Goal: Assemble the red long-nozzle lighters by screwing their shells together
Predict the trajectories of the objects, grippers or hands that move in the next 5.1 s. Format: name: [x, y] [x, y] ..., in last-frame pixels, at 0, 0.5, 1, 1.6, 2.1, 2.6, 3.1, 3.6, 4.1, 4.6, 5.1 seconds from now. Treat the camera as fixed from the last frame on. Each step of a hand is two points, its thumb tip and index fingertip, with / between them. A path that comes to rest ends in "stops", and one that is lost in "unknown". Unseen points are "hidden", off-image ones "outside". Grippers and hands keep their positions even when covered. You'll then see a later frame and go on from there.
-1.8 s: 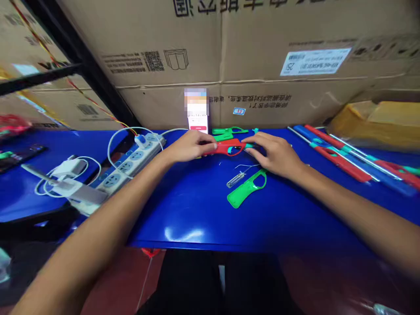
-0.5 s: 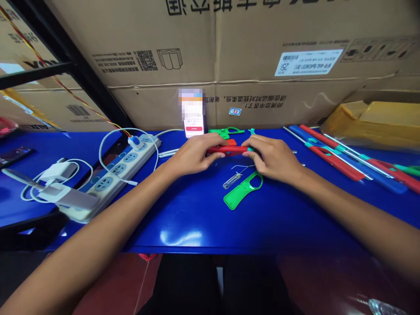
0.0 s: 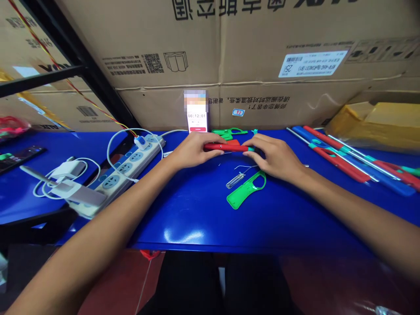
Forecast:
red long-nozzle lighter: [234, 148] [235, 148] [238, 147] [233, 146] [228, 146] [228, 147] [230, 157] [234, 151] stops
left hand: [223, 152]/[227, 145] [228, 153]/[234, 143] [232, 154]/[237, 145] [225, 160]/[238, 151] [213, 160]/[218, 155] [214, 161]/[224, 157] [220, 168]/[230, 162] [211, 158]/[219, 150] [215, 160]/[217, 154] [212, 158]/[218, 147] [214, 161]/[217, 148]
right hand: [247, 152]/[242, 148] [247, 150]/[242, 149] [252, 146]/[243, 147] [254, 145]/[239, 140] [242, 171]/[231, 174] [244, 158]/[231, 144] [237, 162]/[226, 150] [248, 153]/[241, 153] [241, 158]/[238, 154] [244, 154]/[238, 149] [245, 153]/[237, 151]

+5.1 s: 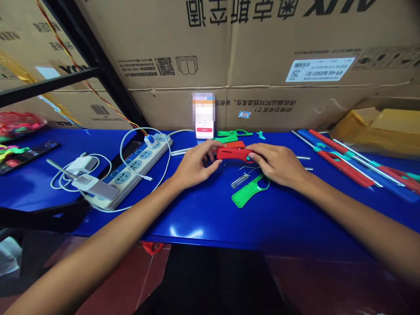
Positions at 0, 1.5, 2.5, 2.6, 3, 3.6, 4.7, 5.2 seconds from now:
red long-nozzle lighter: [240, 154] [240, 162] [235, 164] stops
black and yellow screwdriver: hidden [207, 154] [194, 134] [194, 136] [202, 141] [204, 137] [215, 141] [213, 143]
left hand: [220, 161]/[223, 149] [202, 159]/[208, 153] [192, 122]/[193, 129] [190, 122]/[193, 128] [207, 133]/[204, 136] [217, 134]/[209, 136] [223, 128]/[221, 125] [221, 133]/[215, 125]
right hand: [251, 153]/[243, 151] [246, 167]/[241, 158] [240, 169]/[233, 159] stops

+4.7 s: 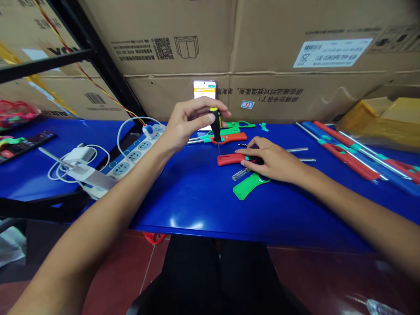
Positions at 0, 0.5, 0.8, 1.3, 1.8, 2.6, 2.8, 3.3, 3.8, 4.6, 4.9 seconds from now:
left hand: [225, 116]/[224, 113] [224, 121]/[218, 113] [223, 114]/[223, 115] [225, 116]/[229, 122] [223, 115]/[227, 112] [226, 123]/[227, 111] [227, 115]/[224, 110] [221, 117]/[224, 111] [224, 114]/[221, 110] [220, 119]/[224, 108] [223, 122]/[220, 112]

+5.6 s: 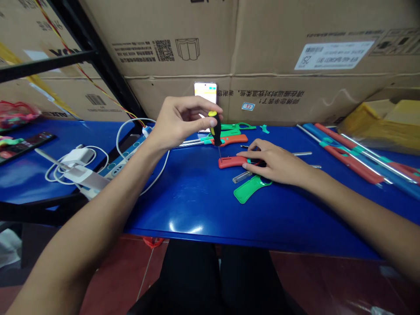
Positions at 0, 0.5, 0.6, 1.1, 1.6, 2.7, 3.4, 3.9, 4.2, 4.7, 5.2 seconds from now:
red long-nozzle lighter: [238, 161] [238, 161] [238, 161] [238, 161] [238, 161] [239, 160] [240, 160] [245, 158] [246, 158] [243, 149] [236, 129]
black and yellow screwdriver: [217, 134] [217, 134] [217, 133] [219, 133] [218, 133] [218, 134] [215, 148] [219, 147] stops
green lighter shell half: [250, 188] [250, 188] [250, 188] [250, 188] [250, 188] [250, 188] [250, 188] [250, 188] [250, 188] [250, 188] [250, 173]
clear lighter gas tank: [241, 177] [241, 177] [241, 177] [241, 177] [241, 177] [241, 177] [241, 177] [241, 177] [241, 177] [241, 177] [242, 167]
left hand: [222, 125]/[221, 114] [221, 126]/[222, 115] [222, 127]/[222, 115] [224, 124]/[223, 115] [226, 124]/[223, 109] [219, 134]/[211, 125] [213, 152]/[212, 149] [222, 146]/[220, 144] [230, 163]/[231, 157] [226, 153]/[227, 148] [219, 139]/[218, 135]
right hand: [243, 166]/[234, 157] [243, 166]/[235, 157] [243, 166]/[235, 157] [244, 165]/[235, 157] [243, 166]/[235, 156] [244, 165]/[237, 157] [245, 165]/[237, 154] [257, 147]/[249, 143] [260, 149]/[255, 150] [272, 134]/[262, 135] [251, 181]/[239, 153]

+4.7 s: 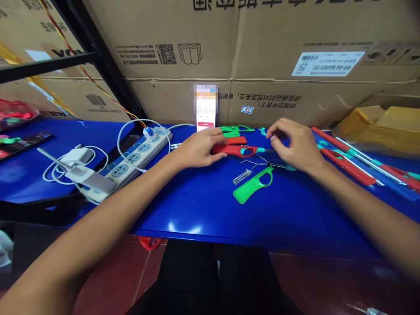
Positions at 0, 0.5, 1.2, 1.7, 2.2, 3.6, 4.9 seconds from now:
red long-nozzle lighter: [241, 151] [235, 132] [234, 132] [234, 132] [234, 134] [234, 143] [234, 140]
green lighter shell half: [253, 186] [248, 174] [261, 146] [264, 146] [271, 145] [272, 141] [272, 141]
clear lighter gas tank: [242, 177] [241, 168] [247, 145] [254, 144] stops
metal nozzle with teal collar: [289, 167] [296, 167] [304, 166] [306, 166] [306, 160] stops
left hand: [225, 154]/[226, 149] [219, 140]/[217, 136] [221, 141]/[218, 138] [220, 140]/[217, 138] [220, 141]/[217, 137] [219, 164]/[226, 153] [220, 158]/[225, 150]
right hand: [270, 136]/[260, 137] [249, 182]/[238, 155] [263, 149]/[258, 145] [272, 147]/[259, 141] [272, 140]/[264, 134] [240, 166]/[233, 168] [240, 166]/[234, 171]

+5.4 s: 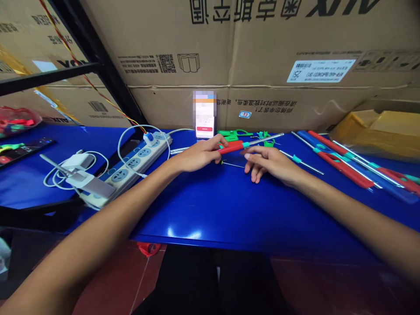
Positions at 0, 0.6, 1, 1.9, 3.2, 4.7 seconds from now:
red long-nozzle lighter: [235, 147] [243, 156] [237, 171] [232, 169] [222, 178] [221, 172]
black and yellow screwdriver: [223, 163] [224, 160] [218, 157] [219, 153] [214, 153] [214, 157]
left hand: [219, 158]/[227, 150] [220, 153]/[224, 154] [217, 158]/[219, 156] [216, 154]/[216, 157] [211, 157]/[212, 153] [211, 162]/[210, 159]
right hand: [240, 156]/[240, 159] [261, 129]/[261, 143] [249, 141]/[252, 154] [251, 146]/[246, 154] [243, 169]/[239, 169] [245, 168]/[244, 169]

